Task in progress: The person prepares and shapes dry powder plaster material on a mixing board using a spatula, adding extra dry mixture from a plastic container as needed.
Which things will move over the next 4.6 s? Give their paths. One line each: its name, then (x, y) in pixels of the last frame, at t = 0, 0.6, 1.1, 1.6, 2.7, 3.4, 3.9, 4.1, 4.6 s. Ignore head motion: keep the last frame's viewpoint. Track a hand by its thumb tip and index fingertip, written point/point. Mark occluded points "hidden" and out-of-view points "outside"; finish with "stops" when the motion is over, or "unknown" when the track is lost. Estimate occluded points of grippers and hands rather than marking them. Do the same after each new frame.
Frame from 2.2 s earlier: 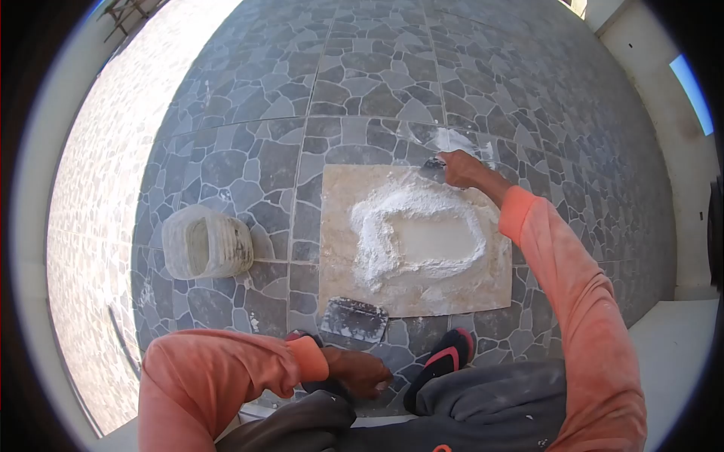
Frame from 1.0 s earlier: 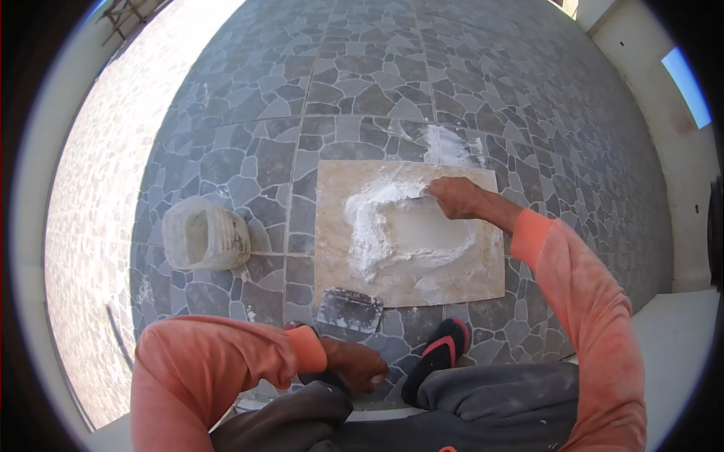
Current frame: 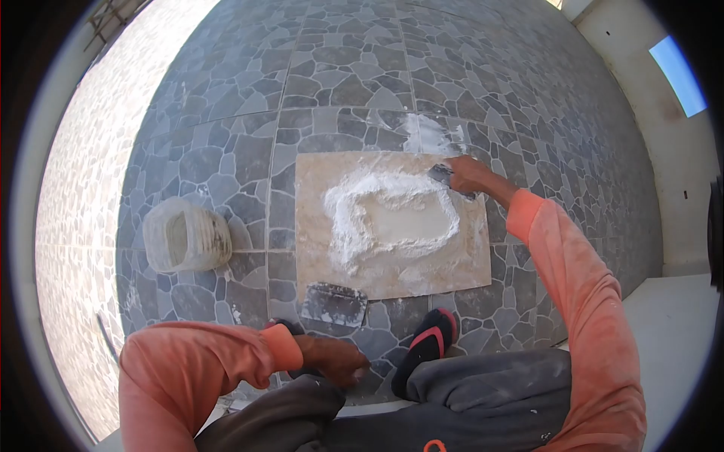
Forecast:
dark steel plaster scraper: (446, 177) (431, 179) (494, 210) (483, 204) (476, 210) (474, 220) (486, 258) (480, 257) (468, 260)
left hand: (353, 379)/(355, 374) (352, 379)/(354, 374) (334, 369)/(333, 364) (327, 372)/(326, 369) (326, 366)/(326, 362) (330, 366)/(330, 361) (327, 371)/(325, 367) stops
right hand: (455, 176)/(445, 168) (443, 181)/(435, 172) (502, 202)/(496, 196) (492, 196)/(487, 193) (484, 200)/(479, 188) (483, 209)/(483, 197) (497, 256)/(494, 248) (492, 255)/(490, 246) (480, 255)/(477, 245)

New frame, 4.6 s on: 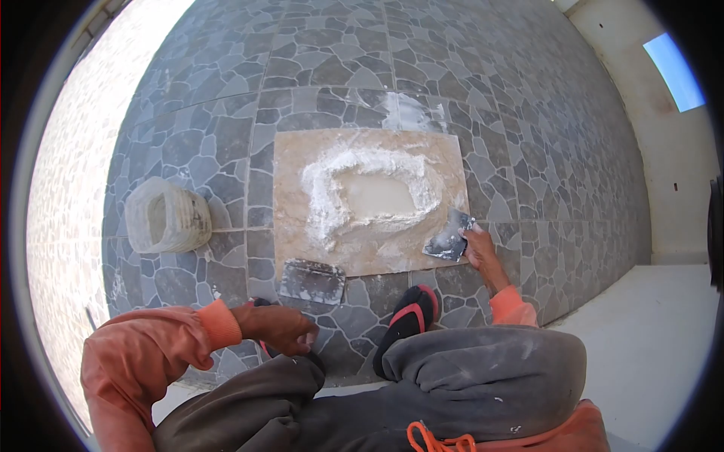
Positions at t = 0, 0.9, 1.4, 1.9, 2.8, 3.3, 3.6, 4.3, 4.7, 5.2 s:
dark steel plaster scraper: (448, 236) (434, 235) (411, 238) (386, 234) (392, 229) (442, 243) (445, 252) (409, 252) (382, 250) (359, 235)
right hand: (460, 231)/(457, 221) (446, 231)/(445, 221) (424, 230)/(418, 227) (408, 224)/(399, 231) (419, 225)/(408, 224) (460, 244)/(451, 241) (460, 252)/(454, 250) (422, 253)/(418, 249) (399, 250)/(395, 246) (382, 237)/(373, 234)

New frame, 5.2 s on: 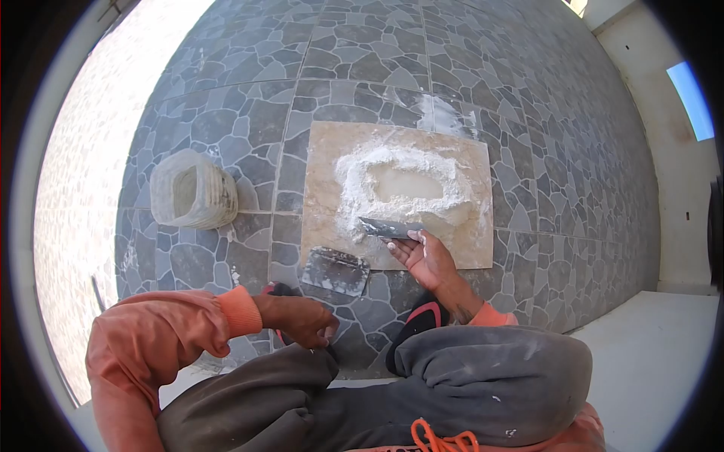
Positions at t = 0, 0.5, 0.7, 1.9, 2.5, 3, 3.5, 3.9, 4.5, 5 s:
dark steel plaster scraper: (391, 228) (399, 220) (409, 224) (464, 237) (462, 227) (463, 214) (463, 204) (460, 193) (480, 165) (507, 216)
left hand: (323, 343)/(324, 337) (323, 344)/(324, 338) (323, 344)/(323, 337) (325, 345)/(325, 340) (325, 344)/(325, 338) (324, 345)/(324, 340) (325, 344)/(325, 338) (324, 345)/(323, 339) (325, 345)/(325, 341) (332, 323)/(332, 322)
right hand: (414, 233)/(405, 229) (428, 225)/(411, 221) (438, 227)/(423, 223) (473, 236)/(470, 231) (471, 228)/(468, 220) (474, 214)/(468, 209) (471, 200)/(468, 198) (468, 187)/(465, 189) (489, 158)/(487, 164) (515, 214)/(511, 210)

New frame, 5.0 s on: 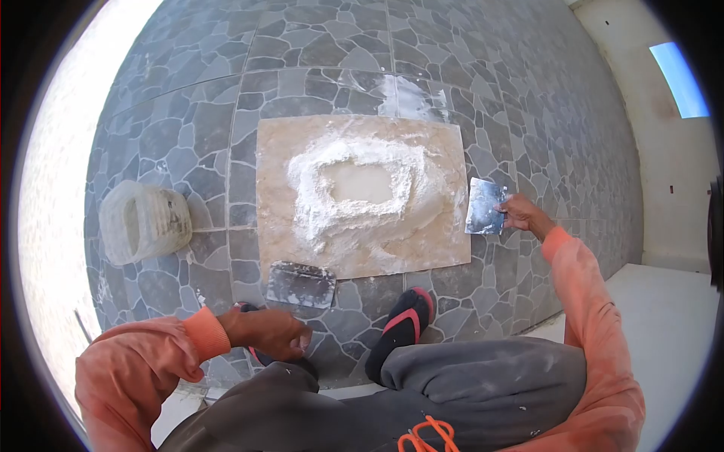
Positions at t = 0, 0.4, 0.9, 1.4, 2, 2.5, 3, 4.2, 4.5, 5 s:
dark steel plaster scraper: (485, 207) (480, 208) (486, 208) (470, 205) (481, 204) (457, 201) (457, 185) (372, 130) (343, 136) (319, 155)
left hand: (299, 352)/(299, 348) (313, 340)/(315, 337) (313, 353)/(313, 348) (313, 351)/(312, 346) (312, 350)/(312, 344) (313, 351)/(313, 347) (306, 359)/(306, 354) (299, 366)/(300, 359) stops
right hand: (495, 204)/(490, 199) (487, 205)/(484, 202) (491, 204)/(488, 201) (479, 204)/(475, 198) (484, 200)/(481, 195) (462, 196)/(460, 193) (459, 174)/(458, 174) (371, 122)/(372, 116) (347, 131)/(344, 123) (342, 149)/(327, 140)

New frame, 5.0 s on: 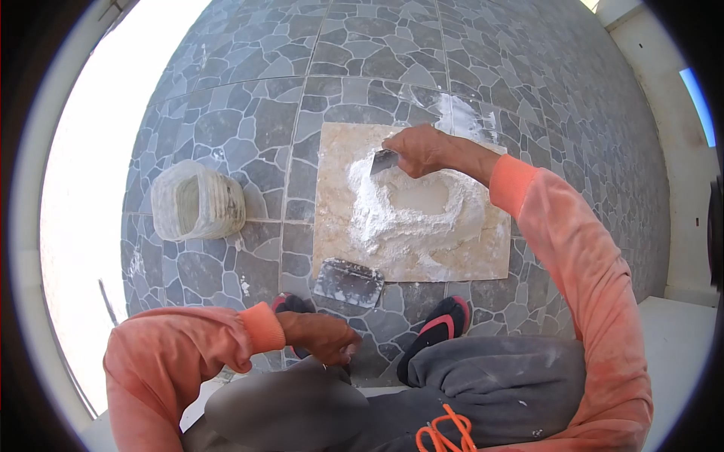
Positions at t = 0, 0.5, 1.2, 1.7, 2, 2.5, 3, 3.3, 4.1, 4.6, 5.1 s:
dark steel plaster scraper: (386, 162) (381, 176) (407, 163) (414, 167) (419, 170) (445, 188) (446, 193) (443, 193) (445, 203) (435, 206) (445, 202)
plaster-crusted grey scraper: (348, 282) (348, 282) (348, 282) (348, 282) (358, 285) (375, 268) (399, 237) (405, 255) (406, 209) (419, 186) (436, 175)
left hand: (344, 358)/(346, 350) (352, 355)/(354, 349) (358, 352)/(357, 346) (339, 297)/(349, 269) (344, 281)/(353, 257) (375, 252)/(367, 254) (397, 219)/(387, 227) (401, 234)/(390, 242) (397, 198)/(386, 189) (412, 202)/(401, 190) (433, 201)/(425, 189)
right hand: (408, 159)/(394, 149) (411, 173)/(402, 170) (439, 167)/(423, 159) (445, 171)/(430, 161) (448, 175)/(434, 164) (455, 180)/(451, 171) (454, 177)/(451, 182) (452, 178)/(448, 182) (451, 196)/(447, 197) (437, 199)/(430, 203) (446, 198)/(444, 198)

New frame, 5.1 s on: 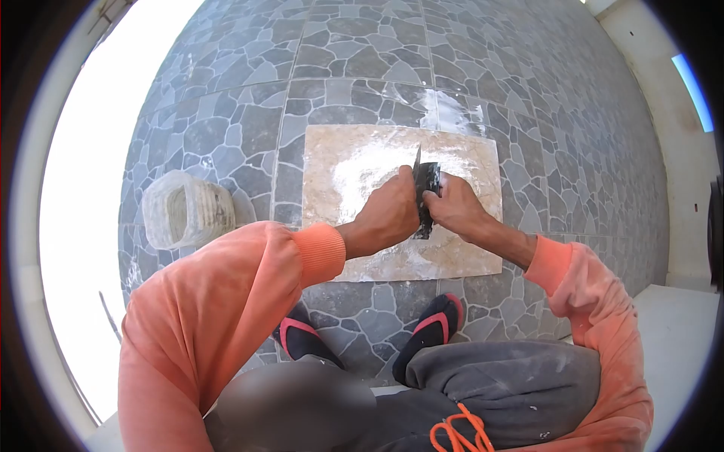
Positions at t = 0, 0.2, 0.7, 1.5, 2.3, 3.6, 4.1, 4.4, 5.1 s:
dark steel plaster scraper: (428, 199) (429, 198) (434, 191) (438, 183) (433, 201) (443, 204) (506, 180) (515, 212) (486, 224)
plaster-crusted grey scraper: (416, 172) (418, 169) (398, 162) (419, 167) (385, 186) (389, 227) (337, 284) (333, 289) (344, 290)
left hand: (413, 198)/(406, 187) (415, 196)/(406, 183) (393, 186)/(384, 174) (412, 199)/(407, 185) (368, 204)/(367, 187) (346, 231)/(369, 222) (302, 277)/(315, 277) (295, 284)/(310, 283) (304, 282)/(320, 282)
right hand: (429, 195)/(427, 195) (430, 195)/(427, 190) (443, 186)/(441, 187) (445, 179)/(442, 177) (449, 219)/(443, 209) (467, 206)/(464, 198) (514, 177)/(509, 172) (523, 207)/(521, 202) (493, 218)/(488, 210)

